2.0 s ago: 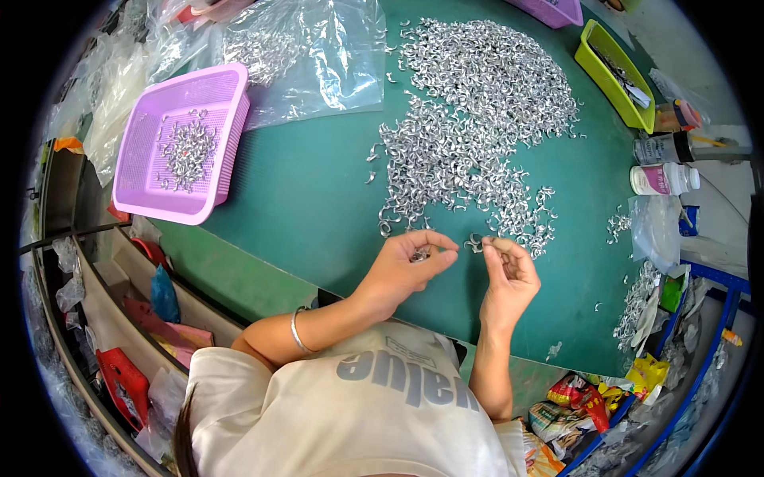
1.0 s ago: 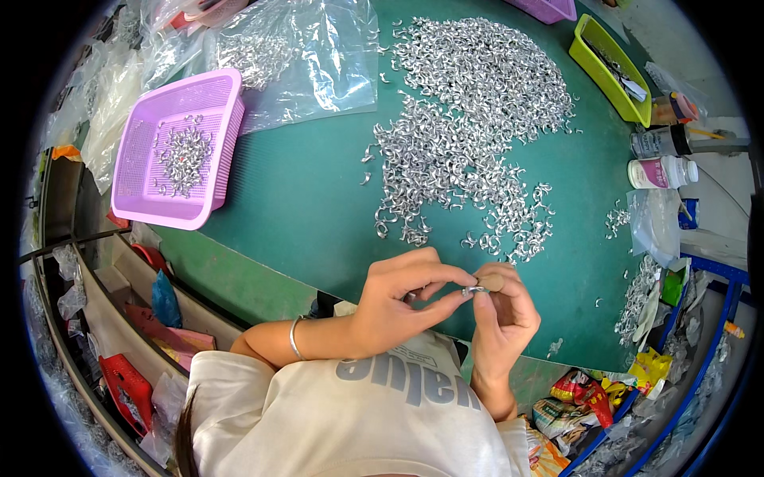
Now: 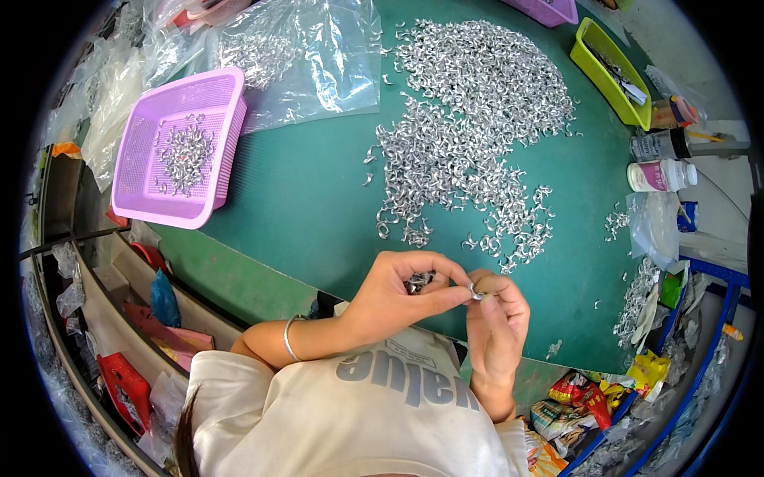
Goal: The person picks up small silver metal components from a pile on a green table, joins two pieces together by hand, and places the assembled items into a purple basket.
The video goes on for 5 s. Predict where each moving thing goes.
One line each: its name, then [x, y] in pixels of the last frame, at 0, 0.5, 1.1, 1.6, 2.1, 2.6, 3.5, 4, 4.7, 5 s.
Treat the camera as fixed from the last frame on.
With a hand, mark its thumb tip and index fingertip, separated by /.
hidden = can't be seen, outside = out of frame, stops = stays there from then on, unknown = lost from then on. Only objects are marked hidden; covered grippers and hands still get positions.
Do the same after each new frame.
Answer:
bunch of small silver metal pieces: [418, 283] [426, 282] [413, 275] [405, 270] hidden hidden [380, 277] [398, 270] [223, 198] [281, 223]
small curved silver metal piece: hidden hidden hidden hidden hidden hidden [444, 224] [449, 277] hidden hidden
small curved silver metal piece: hidden hidden hidden hidden hidden hidden hidden hidden [438, 235] [443, 268]
left hand: [458, 296]/[464, 288] [457, 282]/[467, 303] [449, 273]/[435, 286] [414, 257]/[427, 266] [402, 256]/[416, 261] [397, 257]/[412, 258] [408, 267]/[415, 267] [437, 276]/[447, 264] [258, 172]/[255, 153] [433, 274]/[440, 256]
right hand: [481, 297]/[475, 290] [485, 290]/[473, 293] [454, 291]/[460, 287] [478, 254]/[484, 243] [448, 239]/[451, 233] [448, 240]/[442, 222] [447, 236]/[449, 227] [460, 276]/[439, 271] [446, 236]/[446, 227] [445, 267]/[447, 257]

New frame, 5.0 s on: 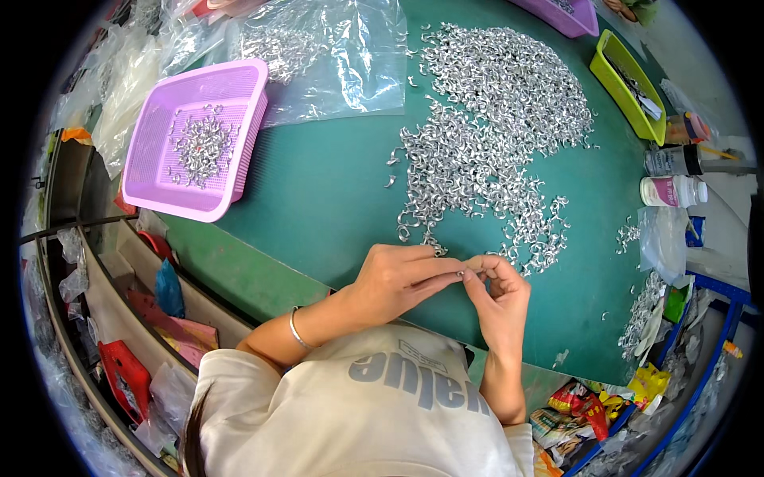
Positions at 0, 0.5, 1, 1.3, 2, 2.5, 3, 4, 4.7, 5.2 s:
bunch of small silver metal pieces: [304, 221] [421, 276] [421, 284] [423, 284] [207, 189] [351, 237] [306, 224] [212, 197] [385, 278] [385, 280]
small curved silver metal piece: [462, 274] [477, 287] [478, 295] [476, 298] hidden hidden hidden hidden hidden hidden
small curved silver metal piece: hidden hidden hidden hidden hidden hidden hidden [403, 241] [438, 275] [441, 282]
left hand: [452, 279]/[461, 262] [463, 290]/[467, 281] [461, 300]/[468, 291] [463, 303]/[473, 289] [229, 159]/[225, 150] [376, 229]/[376, 209] [402, 256]/[402, 233] [234, 161]/[220, 144] [426, 282]/[428, 270] [424, 279]/[435, 286]
right hand: [464, 273]/[466, 263] [469, 295]/[480, 280] [468, 304]/[481, 289] [465, 311]/[482, 294] [472, 272]/[483, 255] [444, 257]/[445, 249] [430, 252]/[435, 241] [410, 252]/[416, 239] [438, 281]/[448, 271] [443, 288]/[448, 271]

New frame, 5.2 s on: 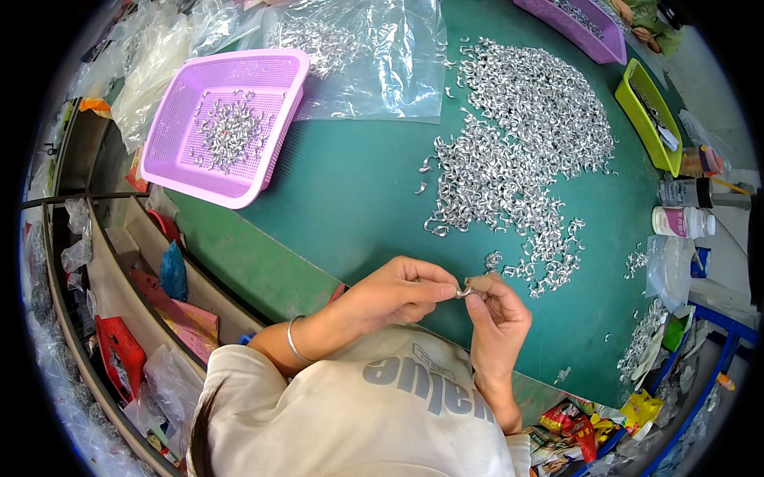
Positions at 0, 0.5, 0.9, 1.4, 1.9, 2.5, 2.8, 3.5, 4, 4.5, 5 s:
bunch of small silver metal pieces: [409, 285] [410, 287] [406, 298] [391, 282] [393, 266] hidden hidden [414, 271] [434, 273] [439, 282] [440, 288]
small curved silver metal piece: [463, 291] [466, 297] [469, 305] [421, 266] hidden hidden hidden hidden hidden hidden hidden
small curved silver metal piece: hidden hidden hidden hidden hidden hidden hidden [486, 260] [480, 289] stops
left hand: [448, 287]/[457, 294] [452, 298]/[456, 294] [448, 312]/[458, 298] [417, 266]/[419, 268] [406, 243]/[416, 255] [429, 251]/[440, 264] [430, 255]/[441, 268] [449, 265]/[454, 264] [469, 278]/[475, 278] [472, 286]/[483, 287] [476, 293]/[486, 290]
right hand: [464, 297]/[471, 281] [467, 301]/[470, 286] [465, 312]/[471, 293] [454, 242]/[467, 218] [476, 270]/[474, 260] [468, 242]/[474, 228] [484, 247]/[487, 239] [482, 273]/[487, 252] [472, 294]/[490, 277] [475, 299]/[494, 289] [480, 301]/[493, 299]

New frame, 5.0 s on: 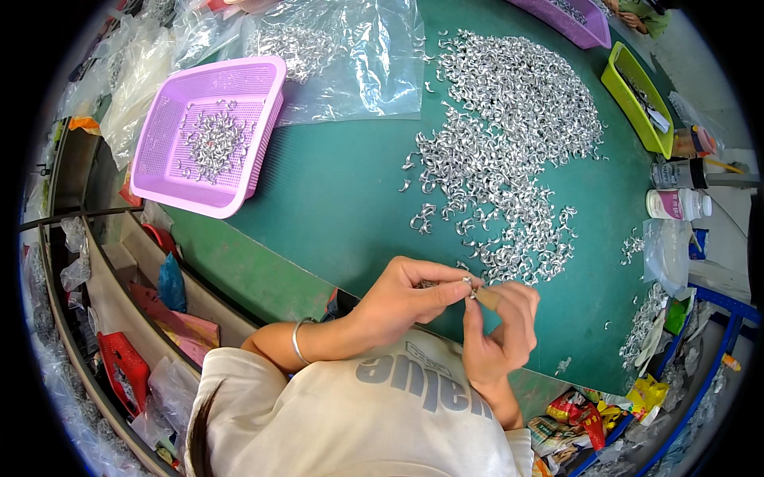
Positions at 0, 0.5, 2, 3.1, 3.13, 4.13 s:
bunch of small silver metal pieces: [427, 285] [418, 288] [425, 292] [417, 266] [420, 266] [434, 293]
small curved silver metal piece: hidden hidden hidden [476, 250] [475, 250] [486, 292]
left hand: [464, 289]/[476, 285] [460, 296]/[465, 286] [463, 299]/[469, 288] [451, 268]/[453, 258] [455, 270]/[457, 258] [479, 306]/[479, 289]
right hand: [470, 297]/[482, 294] [470, 294]/[467, 282] [471, 301]/[480, 289] [486, 255]/[489, 250] [483, 259]/[486, 254] [485, 294]/[486, 279]

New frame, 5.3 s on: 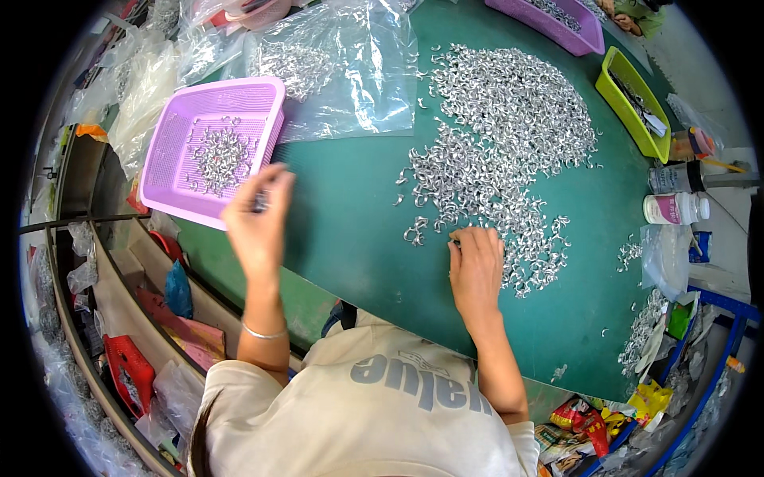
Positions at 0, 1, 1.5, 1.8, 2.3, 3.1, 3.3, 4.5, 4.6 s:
bunch of small silver metal pieces: [259, 202] [419, 296] [201, 193] hidden hidden hidden [452, 288] [474, 311] [476, 314]
small curved silver metal piece: hidden hidden hidden hidden hidden [504, 271] [510, 287] [518, 329] [517, 330]
left hand: [286, 180]/[283, 171] [456, 305]/[462, 294] [222, 172]/[219, 166] [408, 239]/[417, 241] [460, 286]/[466, 274] [467, 276]/[473, 269] [477, 294]/[481, 281] [507, 324]/[509, 327] [509, 325]/[511, 331]
right hand: [454, 247]/[459, 233] [470, 298]/[474, 285] [487, 288]/[529, 263] [461, 273]/[481, 247] [525, 275]/[534, 266] [507, 281]/[511, 272] [507, 295]/[518, 290] [506, 333]/[522, 319] [505, 334]/[522, 319]

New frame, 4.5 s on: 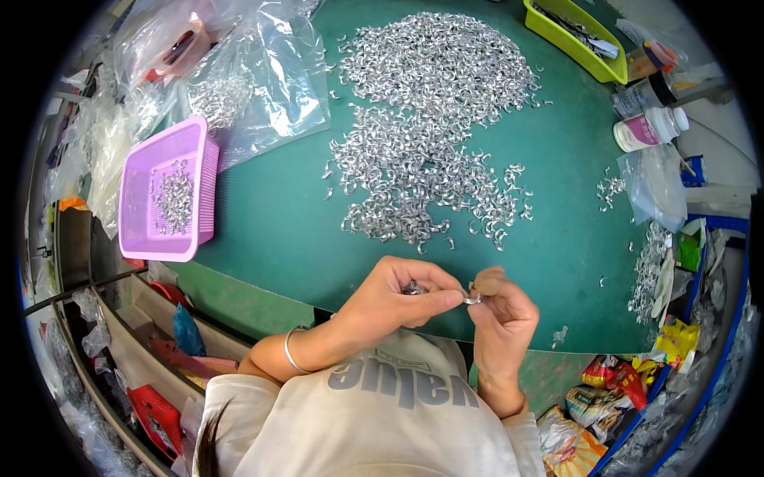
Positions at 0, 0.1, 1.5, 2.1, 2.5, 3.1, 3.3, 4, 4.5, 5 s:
bunch of small silver metal pieces: [413, 289] [415, 291] [396, 287] [394, 294] [395, 299] [397, 297] [391, 270] [394, 299] [393, 293] hidden
small curved silver metal piece: [451, 243] [451, 243] [448, 286] [450, 297] [450, 301] hidden hidden hidden hidden hidden
small curved silver metal piece: hidden hidden hidden hidden hidden hidden [449, 247] [457, 297] [450, 299] [450, 297]
left hand: [454, 295]/[461, 299] [454, 296]/[463, 303] [441, 297]/[443, 280] [441, 307]/[443, 292] [442, 312]/[444, 298] [415, 282]/[423, 287] [422, 277]/[428, 268] [436, 304]/[447, 294] [432, 293]/[439, 295] [436, 289]/[444, 307]
right hand: [461, 306]/[474, 287] [460, 308]/[473, 288] [452, 294]/[450, 285] [453, 296]/[451, 290] [452, 298]/[451, 291] [454, 237]/[457, 219] [451, 254]/[454, 237] [442, 305]/[465, 287] [444, 308]/[461, 291] [448, 299]/[454, 286]

